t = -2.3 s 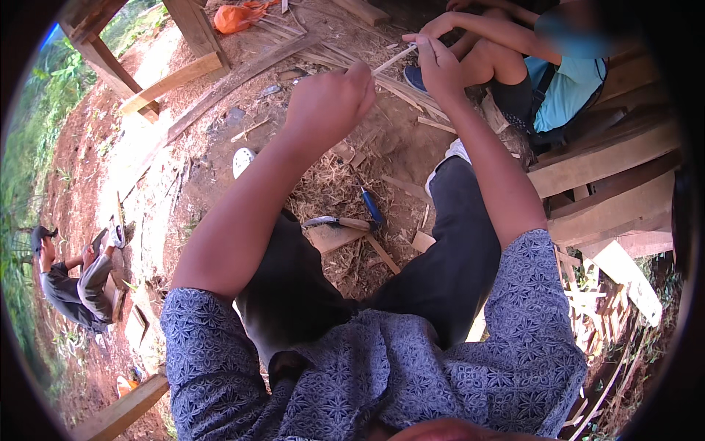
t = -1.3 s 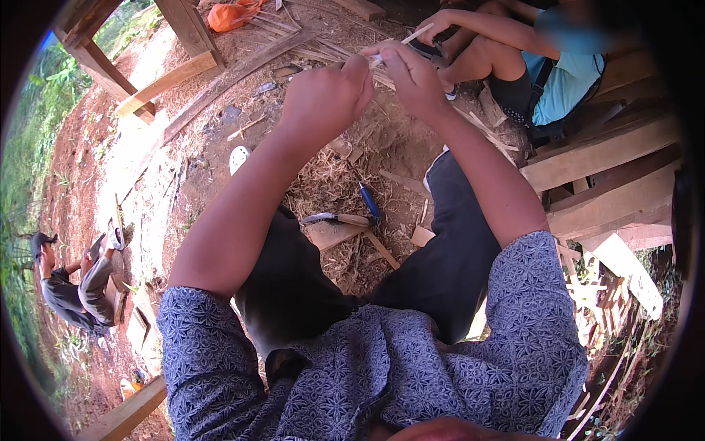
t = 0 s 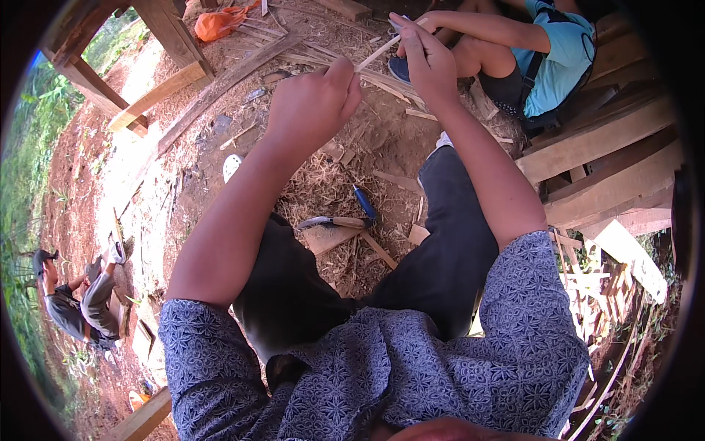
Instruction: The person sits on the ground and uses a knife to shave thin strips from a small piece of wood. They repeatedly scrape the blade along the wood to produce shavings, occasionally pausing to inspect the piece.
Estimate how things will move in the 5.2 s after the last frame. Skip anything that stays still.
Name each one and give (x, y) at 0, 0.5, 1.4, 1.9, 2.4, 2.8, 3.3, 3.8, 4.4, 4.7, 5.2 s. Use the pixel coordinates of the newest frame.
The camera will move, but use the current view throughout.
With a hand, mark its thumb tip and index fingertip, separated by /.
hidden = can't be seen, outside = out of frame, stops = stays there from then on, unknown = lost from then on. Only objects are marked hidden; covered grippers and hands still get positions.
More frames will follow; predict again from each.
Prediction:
thin wooden stick: (380, 52) (376, 39) (381, 38) (391, 43) (396, 53) (399, 61) (414, 53) (423, 50) (423, 49) (422, 55) (433, 56)
folded blue-gray sandpaper: (399, 30) (351, 55) (389, 27) (385, 41) (394, 47) (424, 49) (386, 56) (402, 48) (395, 51) (411, 52) (410, 54)
left hand: (354, 81)/(337, 82) (344, 77)/(330, 82) (346, 69)/(340, 85) (350, 72)/(349, 89) (355, 79)/(344, 89) (363, 82)/(351, 91) (370, 81)/(358, 92) (379, 82)/(370, 92) (377, 77)/(370, 82) (381, 83)/(373, 87) (383, 86)/(379, 84)
right hand: (405, 32)/(395, 15) (361, 69)/(342, 41) (388, 33)/(375, 36) (385, 37)/(382, 57) (393, 40)/(388, 74) (421, 25)/(421, 62) (362, 53)/(374, 76) (374, 50)/(385, 65) (385, 40)/(393, 57) (412, 26)/(416, 50) (420, 27)/(419, 30)

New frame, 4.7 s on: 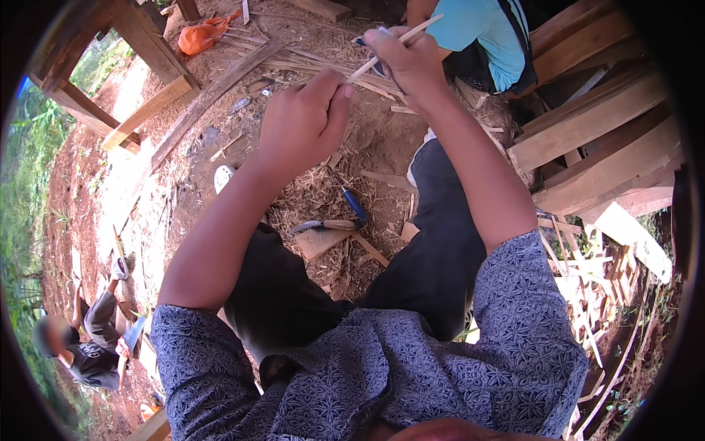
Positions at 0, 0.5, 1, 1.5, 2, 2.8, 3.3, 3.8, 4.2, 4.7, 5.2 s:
thin wooden stick: (388, 52) (399, 51) (394, 49) (386, 48) (375, 53) (378, 52) (390, 51) (392, 48) (378, 51) (381, 64) (376, 67)
folded blue-gray sandpaper: (380, 50) (381, 51) (420, 36) (428, 33) (408, 43) (380, 54) (368, 59) (390, 49) (382, 61) (362, 84) (373, 66)
left hand: (348, 85)/(341, 89) (350, 88)/(347, 86) (357, 89)/(349, 82) (349, 89)/(348, 79) (344, 92)/(341, 82) (349, 90)/(339, 79) (351, 88)/(344, 77) (355, 90)/(354, 89) (346, 93)/(343, 106) (355, 102)/(352, 124) (359, 113)/(350, 133)
right hand: (379, 22)/(386, 47) (387, 22)/(388, 25) (416, 13)/(419, 39) (406, 5)/(414, 36) (397, 9)/(411, 40) (366, 33)/(376, 54) (368, 31)/(383, 60) (372, 33)/(388, 59) (365, 36)/(386, 60) (342, 74)/(367, 94) (359, 53)/(379, 78)

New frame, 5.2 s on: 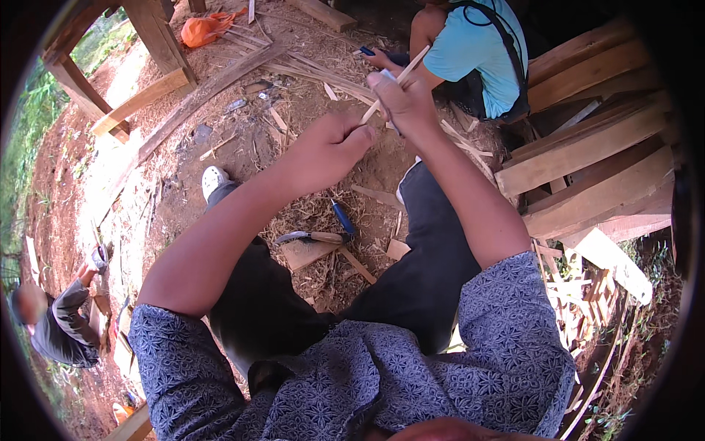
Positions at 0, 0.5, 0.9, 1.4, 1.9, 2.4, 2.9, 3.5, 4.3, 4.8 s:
folded blue-gray sandpaper: (386, 85) (404, 75) (368, 104) (413, 59) (405, 67) (381, 88) (378, 96) (380, 94) (359, 88) (420, 67)
left hand: (370, 131)/(357, 150) (366, 120)/(355, 142) (347, 117)/(342, 123) (359, 116)/(353, 124) (360, 117)/(355, 132) (359, 122)/(347, 140) (365, 138)/(350, 146) (357, 111)/(343, 130) (336, 110)/(327, 120) (352, 122)/(339, 125)
right hand: (374, 70)/(389, 97) (397, 43)/(407, 73) (353, 76)/(370, 100) (409, 36)/(411, 59) (396, 37)/(400, 63) (376, 55)/(386, 81) (369, 72)/(386, 95) (368, 65)/(373, 92) (339, 82)/(350, 116) (418, 52)/(425, 77)

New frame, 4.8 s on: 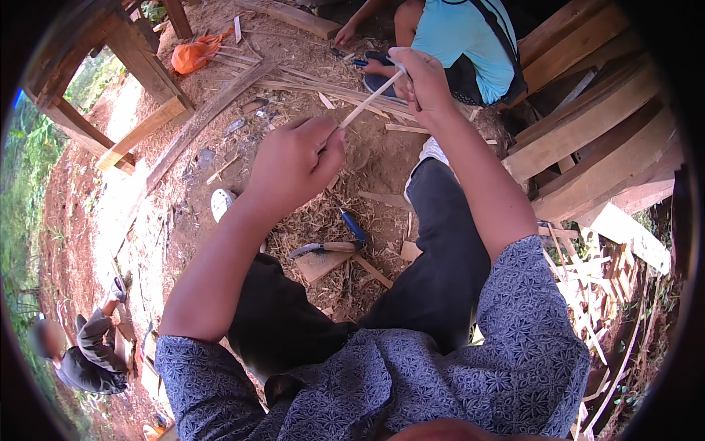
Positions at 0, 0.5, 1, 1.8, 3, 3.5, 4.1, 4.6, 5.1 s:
thin wooden stick: (372, 98) (385, 97) (386, 97) (387, 87) (382, 77) (385, 88) (382, 76) (390, 88) (388, 79)
folded blue-gray sandpaper: (400, 68) (381, 102) (374, 95) (360, 101) (390, 68) (370, 105) (394, 68) (372, 108) (401, 73)
left hand: (338, 136)/(327, 142) (345, 141)/(334, 140) (346, 140)/(334, 140) (346, 136)/(338, 134) (349, 134)/(339, 128) (346, 136)/(336, 131) (354, 129)/(335, 128) (353, 132)/(334, 130) (346, 115)/(345, 124)
right hand: (395, 53)/(407, 78) (370, 71)/(382, 92) (345, 90)/(358, 107) (341, 79)/(349, 95) (380, 38)/(385, 65) (348, 88)/(367, 102) (379, 48)/(390, 71) (351, 92)/(359, 103) (395, 44)/(399, 64)

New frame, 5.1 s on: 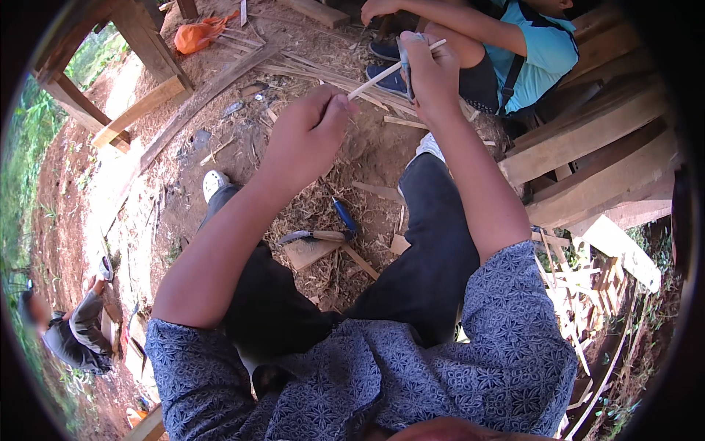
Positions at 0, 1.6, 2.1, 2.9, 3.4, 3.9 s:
folded blue-gray sandpaper: (407, 64) (426, 53) (443, 47) (433, 49) (404, 64) (370, 102)
left hand: (347, 100)/(345, 109) (354, 112)/(342, 104) (356, 116)/(342, 109) stops
right hand: (403, 35)/(406, 54) (418, 26)/(423, 45) (419, 25)/(421, 43) (412, 30)/(411, 45) (390, 45)/(400, 62) (380, 48)/(386, 64)

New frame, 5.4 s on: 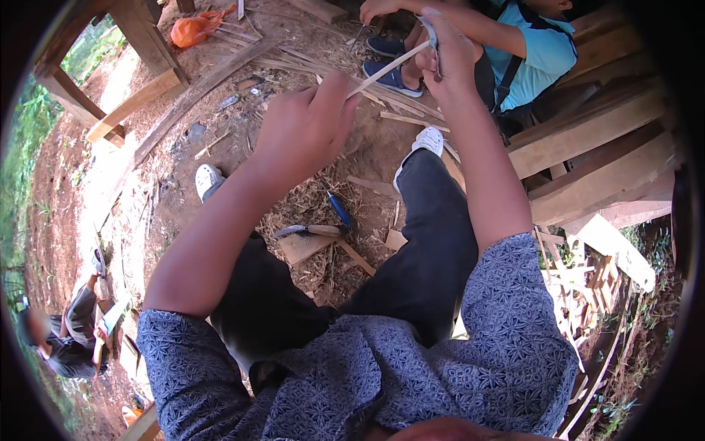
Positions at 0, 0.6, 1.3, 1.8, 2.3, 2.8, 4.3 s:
thin wooden stick: (389, 68) (387, 78) (390, 75) (402, 74) (385, 72) (393, 64) (344, 84)
folded blue-gray sandpaper: (431, 42) (423, 59) (396, 72) (379, 93) (421, 51) (426, 41) (368, 112)
left hand: (355, 104)/(343, 94) (359, 111)/(344, 102) (354, 107)/(341, 99) (358, 107)/(346, 98) (353, 107)/(344, 97) (342, 109)/(343, 100) (323, 97)/(331, 95)
right hand: (411, 23)/(414, 40) (416, 25)/(418, 46) (388, 38)/(386, 57) (380, 38)/(385, 64) (408, 23)/(404, 41) (403, 22)/(402, 40) (350, 88)/(338, 92)

